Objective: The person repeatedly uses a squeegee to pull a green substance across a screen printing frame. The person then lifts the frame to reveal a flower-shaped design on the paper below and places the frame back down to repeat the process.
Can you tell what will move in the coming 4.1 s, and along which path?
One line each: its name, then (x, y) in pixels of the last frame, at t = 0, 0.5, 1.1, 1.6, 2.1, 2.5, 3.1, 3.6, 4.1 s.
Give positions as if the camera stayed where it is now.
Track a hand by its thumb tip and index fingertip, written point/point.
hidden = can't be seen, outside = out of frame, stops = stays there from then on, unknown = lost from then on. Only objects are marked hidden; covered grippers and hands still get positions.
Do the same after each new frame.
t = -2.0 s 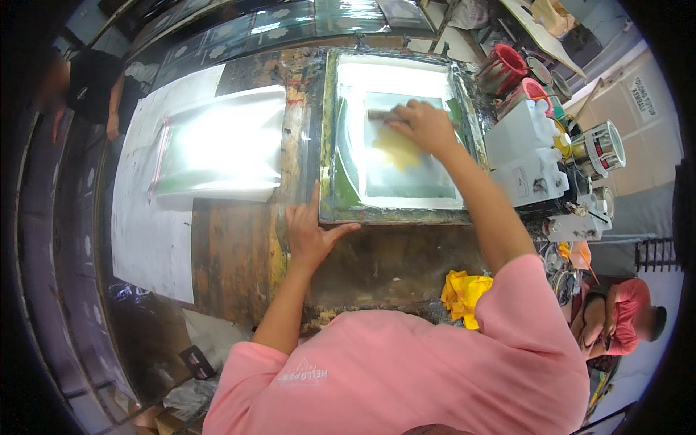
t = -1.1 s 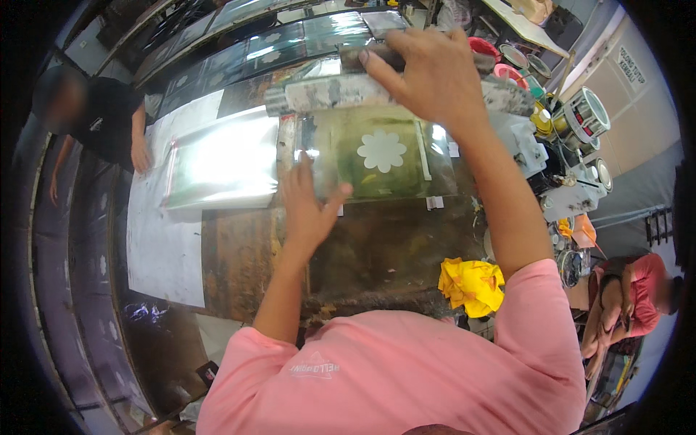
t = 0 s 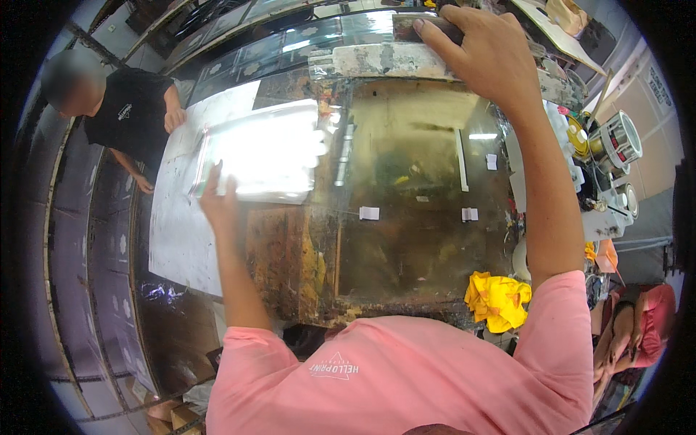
wooden squeegee: (437, 28) (433, 32) (440, 43) (436, 47) hidden hidden hidden (439, 160) (435, 186)
screen printing frame: (426, 61) (418, 65) (426, 73) (433, 78) (435, 73) (420, 74) (420, 78) (429, 138) (427, 149)
clear plastic sheet: (291, 147) (237, 152) (237, 152) (237, 152) hidden hidden hidden hidden hidden
clear plastic sheet: hidden hidden (255, 153) (331, 158) (404, 158) (416, 166) (418, 166) hidden hidden
left hand: (231, 177)/(218, 163) (260, 184)/(247, 163) (291, 177)/(284, 162) (379, 186)/(366, 171) (463, 236)/(461, 177) (467, 250)/(466, 190) (470, 242)/(466, 180) (391, 196)/(353, 159) (386, 238)/(351, 194)
right hand: (422, 30)/(451, 32) (422, 31)/(445, 18) (425, 48)/(450, 36) (422, 50)/(455, 53) (422, 30)/(453, 39) (421, 21)/(452, 31) (421, 28)/(454, 37) (424, 171)/(440, 154) (416, 196)/(421, 178)

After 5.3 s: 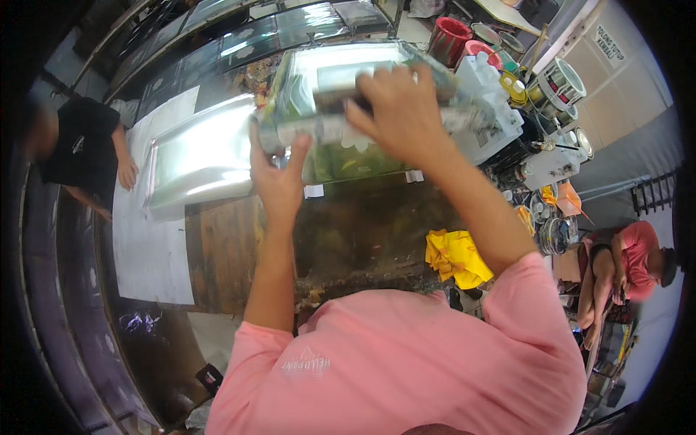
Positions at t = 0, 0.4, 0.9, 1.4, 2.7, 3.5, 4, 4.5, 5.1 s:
wooden squeegee: (368, 100) (352, 59) (328, 6) (339, 4) hidden hidden hidden hidden (376, 175)
screen printing frame: (364, 96) (348, 37) (349, 38) (349, 36) (351, 42) (334, 46) (355, 46) (355, 43) (362, 121)
clear plastic sheet: (353, 144) (351, 130) (315, 123) (181, 164) (181, 164) hidden hidden hidden hidden
clear plastic sheet: hidden hidden hidden hidden (253, 132) (350, 138) (352, 138) (349, 139) hidden
left hand: (307, 142)/(259, 124) (336, 198)/(291, 168) (255, 149)/(236, 131) (144, 216)/(127, 218) (302, 149)/(292, 144) (431, 201)/(406, 150) (431, 199)/(411, 154) (389, 152)/(354, 127) (334, 210)/(298, 181)
right hand: (350, 104)/(366, 86) (329, 0)/(361, 6) outside (335, 4)/(366, 6) (331, 9)/(361, 9) outside outside/(363, 3) (335, 15)/(369, 9) (364, 192)/(369, 174)

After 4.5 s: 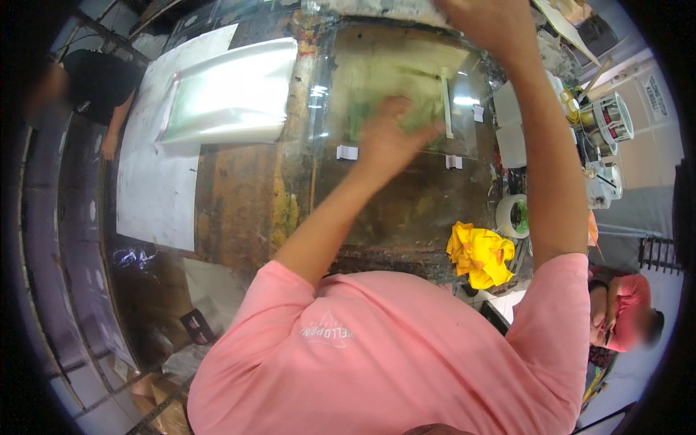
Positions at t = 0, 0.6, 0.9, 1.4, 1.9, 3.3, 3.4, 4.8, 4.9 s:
wooden squeegee: hidden (416, 151) (413, 72) (414, 76) (433, 117) outside outside outside outside
screen printing frame: (424, 11) (412, 91) (406, 88) (406, 88) (424, 83) (415, 12) (417, 14) (414, 1) (412, 0)
clear plastic sheet: (397, 107) hidden hidden hidden hidden (330, 87) (298, 88) (80, 274) (80, 274)
left hand: (437, 131)/(404, 96) (362, 177)/(330, 138) (363, 179)/(328, 131) (366, 175)/(324, 128) (363, 131)/(324, 98) (253, 114)/(233, 101) (225, 122)/(206, 109) (248, 76)/(249, 80) (267, 79)/(268, 86)
right hand: outside (399, 165)/(409, 148) (393, 79)/(403, 70) (399, 83)/(406, 74) (415, 120)/(431, 104) outside outside outside outside

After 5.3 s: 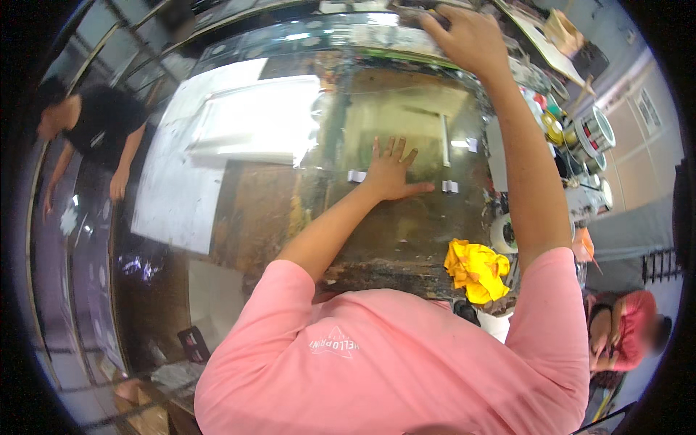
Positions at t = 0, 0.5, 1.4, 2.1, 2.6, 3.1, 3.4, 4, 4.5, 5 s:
wooden squeegee: (433, 18) hidden hidden hidden (432, 118) (419, 173) (413, 98) (422, 148) (437, 68) (436, 52)
screen printing frame: (419, 41) (419, 47) (416, 50) (422, 56) (416, 113) (413, 129) (411, 130) (414, 129) (426, 93) (420, 50)
clear plastic sheet: (386, 128) (401, 137) (400, 139) (401, 141) hidden hidden hidden hidden (412, 127) (418, 115)
left hand: (429, 188)/(415, 149) (447, 216)/(442, 168) (449, 211)/(440, 164) (448, 221)/(436, 175) (383, 148)/(351, 122) (374, 203)/(343, 163) (374, 203)/(340, 157) (374, 196)/(338, 152) (378, 120)/(322, 89) (393, 168)/(363, 140)
right hand: (419, 21)/(437, 14) outside/(446, 12) (423, 13)/(449, 21) (424, 11)/(444, 20) (414, 122)/(429, 108) (406, 182)/(413, 167) (401, 103)/(411, 97) (403, 155)/(417, 147) (417, 69)/(437, 60) (416, 4)/(443, 15)

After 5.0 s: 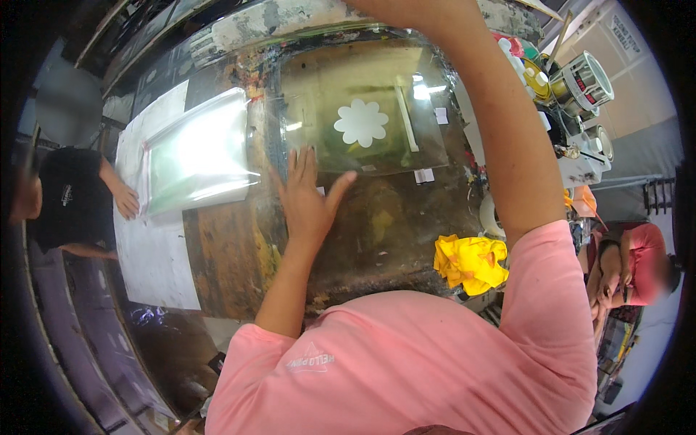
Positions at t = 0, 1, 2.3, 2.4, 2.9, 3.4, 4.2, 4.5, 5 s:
wooden squeegee: (360, 29) outside hidden hidden hidden hidden (384, 170) (354, 72) (375, 113)
screen printing frame: (348, 20) (345, 9) (333, 20) (328, 23) (319, 30) (347, 27) (368, 111) stops
clear plastic sheet: (357, 123) (73, 331) (73, 331) (73, 331) hidden hidden hidden hidden hidden
clear plastic sheet: hidden hidden (333, 126) (350, 123) (358, 132) (350, 144) hidden hidden hidden
left hand: (351, 175)/(309, 149) (235, 192)/(217, 170) (404, 192)/(369, 137) (419, 190)/(384, 135) (436, 200)/(405, 146) (395, 171)/(355, 133) (340, 211)/(296, 177) (340, 213)/(291, 174) (338, 207)/(287, 171)
right hand: outside outside outside outside outside outside (367, 182)/(369, 161) (337, 81)/(348, 72) (352, 126)/(361, 111)

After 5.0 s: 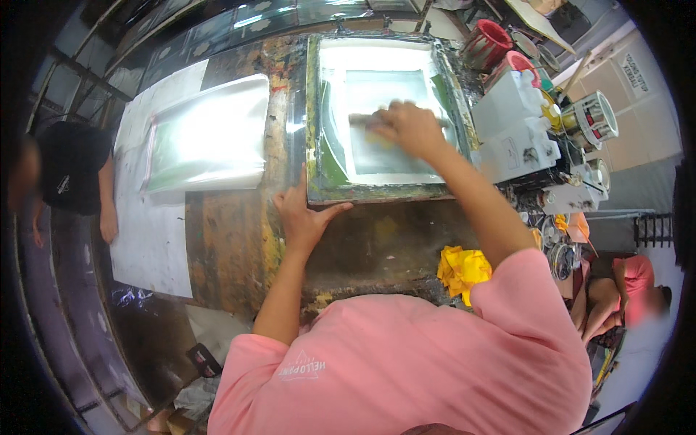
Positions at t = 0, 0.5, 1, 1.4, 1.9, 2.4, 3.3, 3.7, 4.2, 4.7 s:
wooden squeegee: (396, 121) (414, 93) (413, 59) (411, 31) outside outside hidden hidden hidden hidden
screen printing frame: (387, 120) (397, 92) (389, 25) (384, 20) (387, 25) (389, 16) (373, 27) (360, 29) stops
clear plastic sheet: hidden (387, 153) (381, 128) (333, 108) (169, 154) (169, 154) (169, 154) hidden hidden hidden
clear plastic sheet: hidden hidden hidden hidden hidden (207, 135) (356, 125) (365, 135) (372, 134) (376, 136)
left hand: (349, 208)/(303, 165) (337, 147)/(272, 113) (361, 185)/(320, 151) (256, 140)/(237, 120) (147, 191)/(127, 185) (252, 163)/(239, 147) (434, 205)/(418, 147) (443, 215)/(429, 156) (445, 206)/(417, 147) (443, 210)/(421, 152)
right hand: (373, 130)/(382, 117) (390, 103)/(411, 81) outside outside outside/(431, 1) outside outside outside outside outside

